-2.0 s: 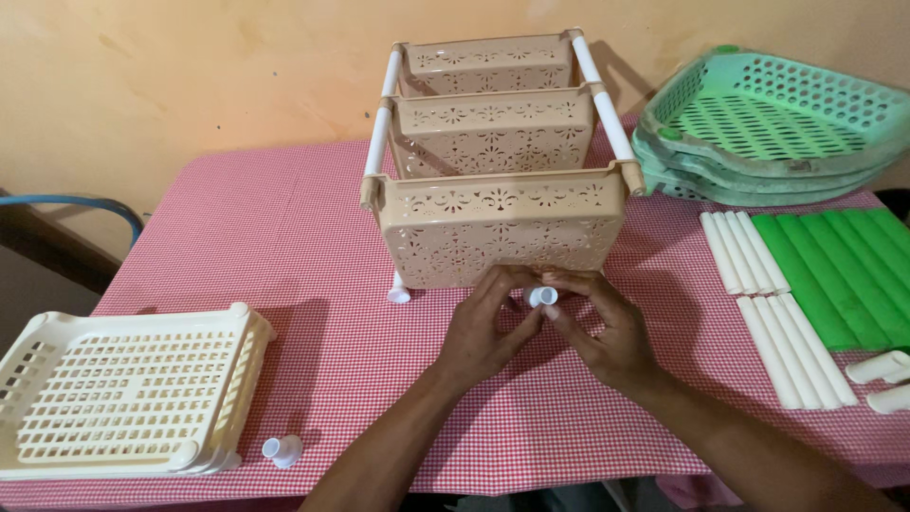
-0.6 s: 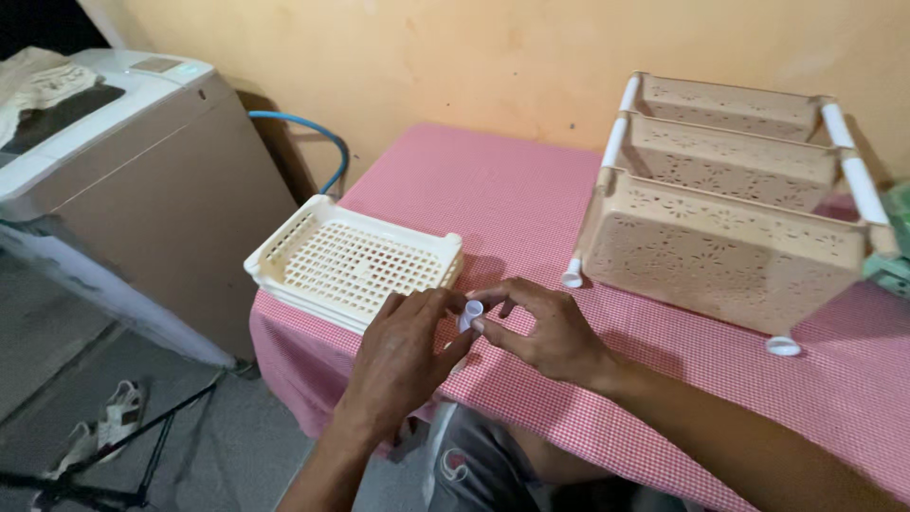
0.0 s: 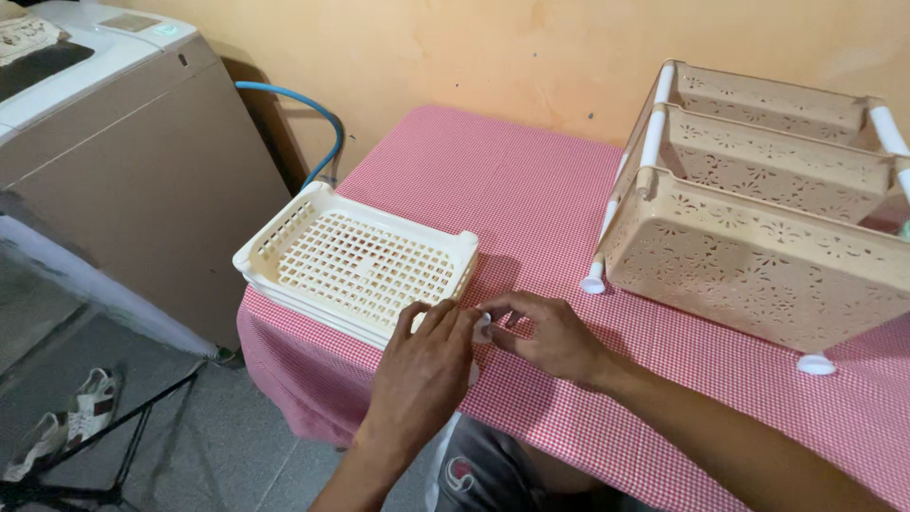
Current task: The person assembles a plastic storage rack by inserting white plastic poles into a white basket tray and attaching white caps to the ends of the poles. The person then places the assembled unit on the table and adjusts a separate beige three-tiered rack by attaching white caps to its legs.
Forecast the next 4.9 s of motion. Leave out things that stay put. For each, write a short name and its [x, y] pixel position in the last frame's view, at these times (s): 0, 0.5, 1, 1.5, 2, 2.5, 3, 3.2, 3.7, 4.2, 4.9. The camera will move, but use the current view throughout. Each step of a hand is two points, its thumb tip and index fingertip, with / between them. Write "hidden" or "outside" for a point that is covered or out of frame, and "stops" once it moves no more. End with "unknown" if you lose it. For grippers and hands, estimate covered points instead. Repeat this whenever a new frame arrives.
beige three-tier rack: [765, 206] [765, 206] [765, 206] [765, 206] [765, 206] [765, 206] [762, 203] [744, 172] [834, 203] [763, 227] [802, 216]
white plastic foot cap: [482, 327] [478, 334] [475, 341] [471, 341] stops
left hand: [474, 355]/[473, 309] [472, 360]/[470, 332] [470, 364]/[469, 332] [529, 354]/[513, 282] [758, 369]/[753, 282] [742, 337]/[716, 274] [718, 335]/[661, 305] [730, 303]/[674, 264] [784, 300]/[734, 212] [779, 310]/[844, 226] [812, 323]/[882, 236]
right hand: [485, 341]/[477, 319] [481, 355]/[474, 339] [477, 362]/[468, 333] [530, 336]/[534, 272] [772, 357]/[827, 294] [763, 321]/[839, 249] [726, 283]/[795, 203] [813, 260]/[902, 200] [887, 305]/[899, 277] [752, 352]/[722, 376] outside

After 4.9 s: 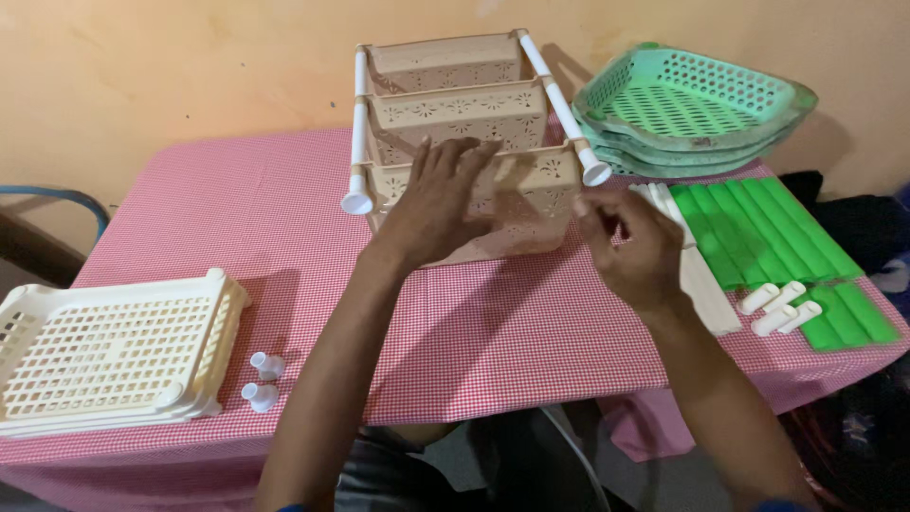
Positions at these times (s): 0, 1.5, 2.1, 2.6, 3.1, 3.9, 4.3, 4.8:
white plastic foot cap: [594, 169] [582, 179] [440, 236] stops
left hand: [498, 228]/[502, 144] [554, 219]/[551, 147] [445, 257]/[438, 236] [446, 262]/[441, 243] [445, 263]/[440, 245] [448, 268]/[445, 246] [456, 276]/[448, 239] [454, 273]/[443, 239]
right hand: [577, 207]/[582, 205] [595, 204]/[620, 178] [465, 262]/[472, 228] [474, 265]/[484, 237] [486, 253]/[484, 237] [472, 274]/[472, 258] [471, 278]/[473, 262] [474, 271]/[473, 256]

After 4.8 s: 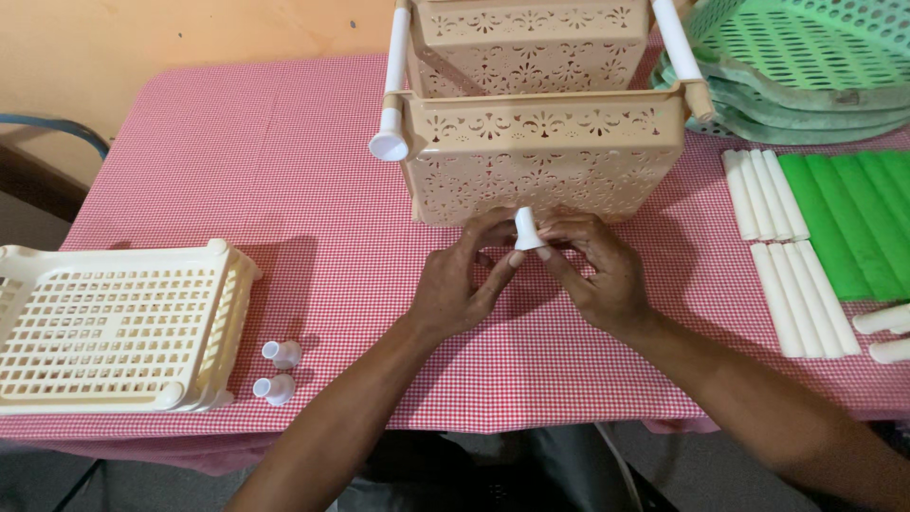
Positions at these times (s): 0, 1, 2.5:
left hand: [518, 257]/[506, 211] [507, 254]/[499, 231] [512, 250]/[515, 221]
right hand: [542, 256]/[545, 237] [541, 258]/[545, 243] [528, 271]/[540, 252]

